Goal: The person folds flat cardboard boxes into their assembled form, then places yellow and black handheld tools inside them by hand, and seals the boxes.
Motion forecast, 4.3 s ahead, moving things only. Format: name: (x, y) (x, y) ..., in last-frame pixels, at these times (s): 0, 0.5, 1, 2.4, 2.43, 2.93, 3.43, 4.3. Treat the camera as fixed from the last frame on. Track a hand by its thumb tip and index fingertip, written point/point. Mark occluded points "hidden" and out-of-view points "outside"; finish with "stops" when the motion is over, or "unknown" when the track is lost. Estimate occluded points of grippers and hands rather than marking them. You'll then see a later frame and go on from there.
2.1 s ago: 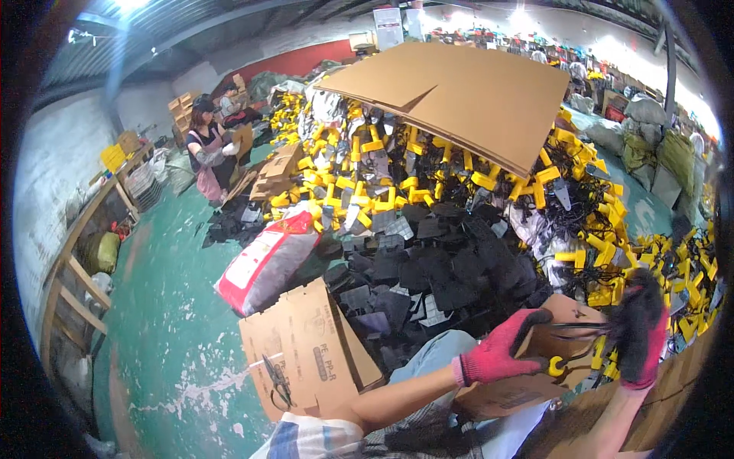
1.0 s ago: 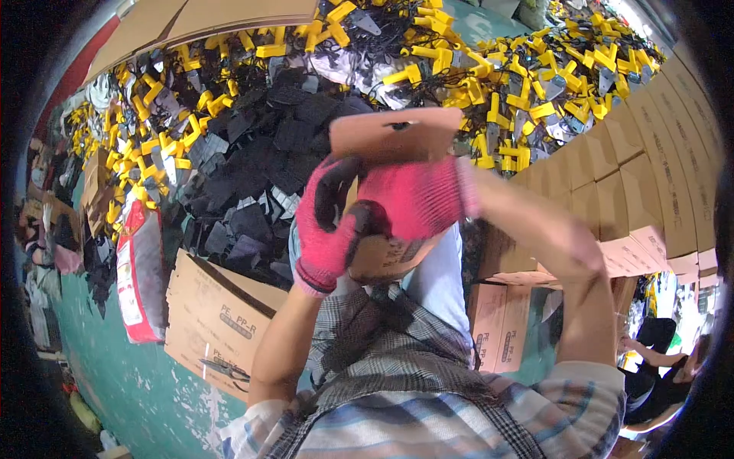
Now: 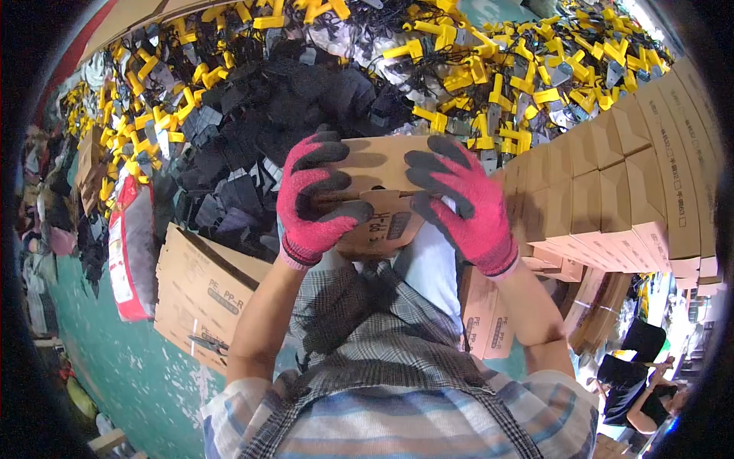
brown PE PP-R cardboard box: (381, 195) (381, 205) (371, 212) (527, 338) (522, 336) (514, 317) stops
left hand: (360, 207)/(337, 173) (363, 220)/(337, 196) (371, 230)/(351, 197) (375, 172)/(371, 153) (379, 173)/(376, 156) (374, 171)/(373, 161) (316, 185)/(322, 170) (218, 264)/(201, 264)
right hand: (430, 201)/(416, 172) (441, 209)/(439, 178) (403, 221)/(395, 188) (514, 390)/(508, 377) (511, 387)/(504, 374) (504, 357)/(500, 354) (461, 287)/(463, 279) (498, 298)/(503, 295)

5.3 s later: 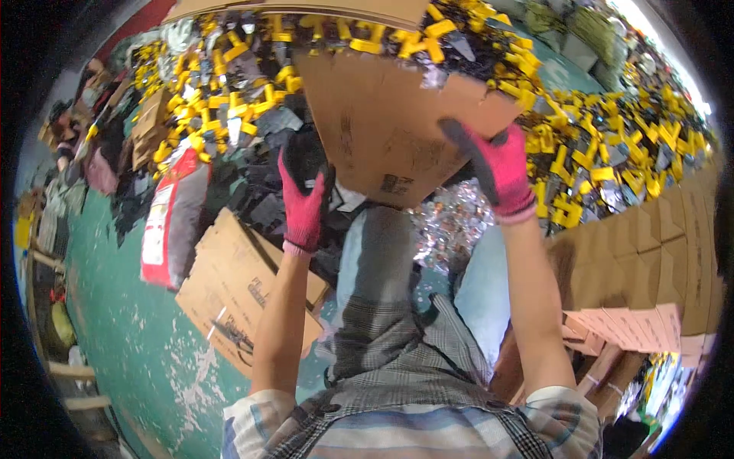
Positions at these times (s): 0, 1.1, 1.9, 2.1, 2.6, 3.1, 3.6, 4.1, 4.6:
brown PE PP-R cardboard box: (396, 129) (464, 238) (448, 251) (454, 252) (541, 223) (380, 93) (342, 107) (362, 113) (352, 111)
flat black plate: hidden hidden hidden hidden hidden hidden hidden (442, 141) (421, 139)
left hand: (330, 175)/(297, 147) (417, 226)/(411, 186) (442, 287)/(422, 202) (449, 289)/(409, 199) (491, 206)/(477, 158) (388, 132)/(351, 112) (339, 117)/(336, 114) (377, 114)/(374, 115) (378, 116)/(352, 131)
right hand: (455, 132)/(457, 114) (500, 232)/(514, 211) (467, 240)/(485, 201) (492, 231)/(486, 213) (570, 174)/(553, 145) (471, 152)/(469, 152) (459, 182)/(464, 175) (467, 159)/(468, 137) (444, 163)/(441, 144)

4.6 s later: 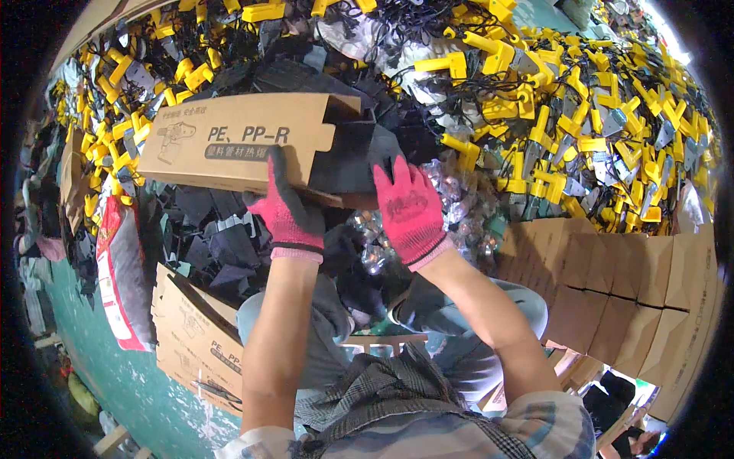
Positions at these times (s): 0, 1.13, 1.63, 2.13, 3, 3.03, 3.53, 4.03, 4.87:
brown PE PP-R cardboard box: (243, 143) (313, 113) (241, 168) (232, 134) (265, 138) (272, 132) (331, 168) (344, 150) (439, 395)
flat black plate: (353, 158) (354, 195) (257, 184) (277, 151) hidden hidden hidden hidden hidden
yellow and black corded tool: (463, 150) (463, 150) (471, 157) (451, 172) (309, 199) (310, 195) hidden hidden (475, 356)
left hand: (278, 150)/(255, 163) (316, 148)/(324, 140) (213, 211)/(194, 188) (222, 148)/(231, 138) (272, 156)/(292, 144) (272, 158)/(292, 146) (312, 165)/(328, 161) (332, 154)/(350, 148) (409, 393)/(339, 331)
right hand: (392, 190)/(385, 161) (374, 221)/(363, 207) (426, 139)/(419, 135) (455, 198)/(450, 196) (343, 222)/(335, 189) (330, 214)/(326, 187) (461, 145)/(458, 139) (504, 167)/(510, 163) (482, 391)/(480, 382)

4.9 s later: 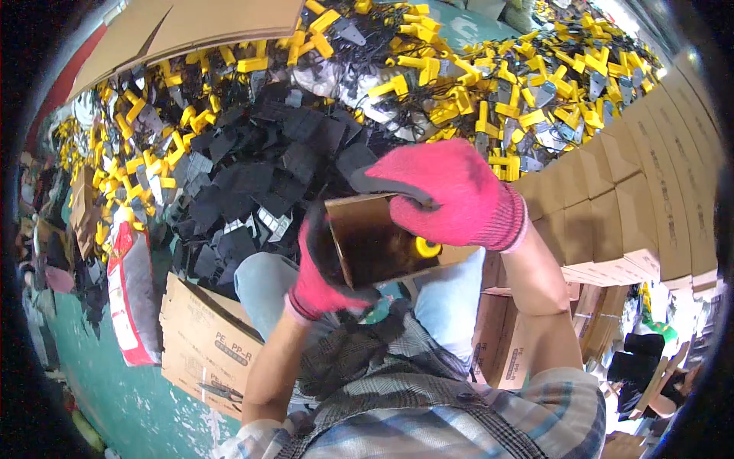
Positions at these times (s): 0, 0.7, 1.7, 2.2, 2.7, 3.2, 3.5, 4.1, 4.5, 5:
brown PE PP-R cardboard box: (384, 241) (375, 232) (367, 240) (371, 254) (379, 239) (379, 253) (373, 249) (361, 254) (366, 261) (478, 270)
yellow and black corded tool: (427, 246) (418, 246) (381, 212) (381, 226) (403, 231) hidden hidden hidden hidden hidden
left hand: (376, 286)/(307, 205) (343, 286)/(281, 204) (339, 212)/(340, 175) (352, 241)/(317, 197) (346, 232)/(338, 195) (333, 239)/(311, 212) (350, 254)/(327, 236) (361, 281)/(331, 249) (369, 292)/(342, 255) (375, 263)/(350, 205)
right hand: (399, 199)/(379, 167) (556, 96)/(539, 93) (418, 219)/(404, 153) (356, 195)/(348, 169) (465, 211)/(450, 176) (456, 196)/(463, 157) (433, 242)/(428, 212) (407, 272)/(390, 241) (410, 284)/(400, 262) (534, 312)/(549, 282)

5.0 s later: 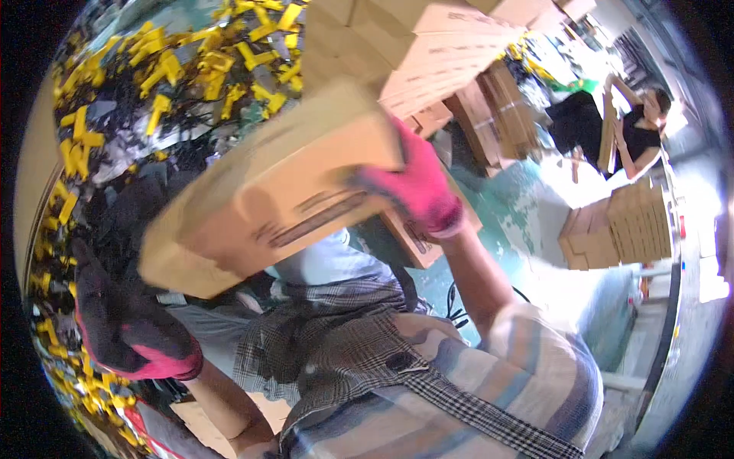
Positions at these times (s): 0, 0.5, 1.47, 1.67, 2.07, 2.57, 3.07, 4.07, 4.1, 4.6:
brown PE PP-R cardboard box: (275, 195) (429, 218) (350, 276) stops
brown PE PP-R cardboard box: hidden hidden (237, 407) (259, 435) (96, 381) (158, 285) (170, 289) (185, 284) (184, 285) (185, 293)
left hand: (125, 303)/(92, 281) (168, 246)/(162, 231) (268, 401)/(270, 426) (289, 426)/(294, 435) (197, 388)/(182, 394) (160, 281)/(133, 279) (166, 298)/(140, 285) (191, 290)/(157, 274) (192, 290)/(159, 274) (215, 310)/(175, 272)
right hand: (362, 180)/(361, 136) (455, 272)/(449, 270) (452, 196)/(443, 193) (327, 139)/(323, 128) (80, 276)/(67, 253) (203, 220)/(186, 177) (215, 227)/(192, 189) (223, 238)/(200, 208) (220, 238)/(195, 208) (212, 257)/(186, 223)

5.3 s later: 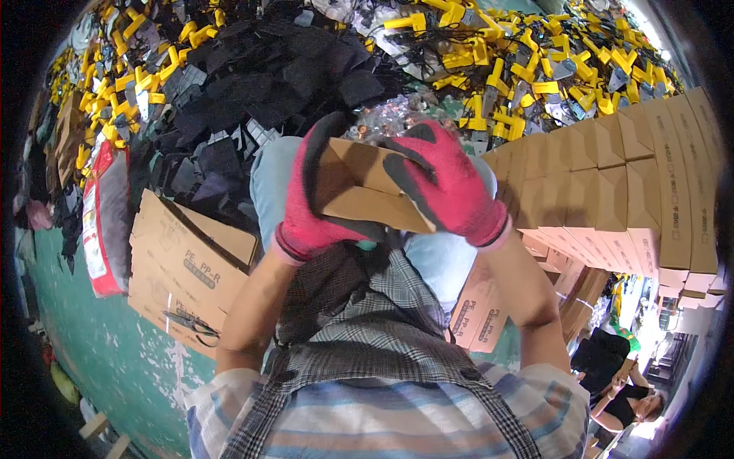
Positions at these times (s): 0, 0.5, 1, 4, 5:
brown PE PP-R cardboard box: (369, 186) (480, 135) (280, 24) (243, 44) (324, 35)
flat black plate: hidden hidden (368, 84) (286, 83) hidden
yellow and black corded tool: hidden hidden hidden (414, 93) (447, 92)
left hand: (383, 237)/(315, 121) (358, 92)/(338, 60) (295, 51)/(268, 44) (248, 40)/(261, 41) (309, 46)/(326, 49)
right hand: (404, 173)/(403, 136) (507, 217)/(482, 160) (381, 78)/(381, 72) (470, 131)/(449, 121) (322, 102)/(323, 101)

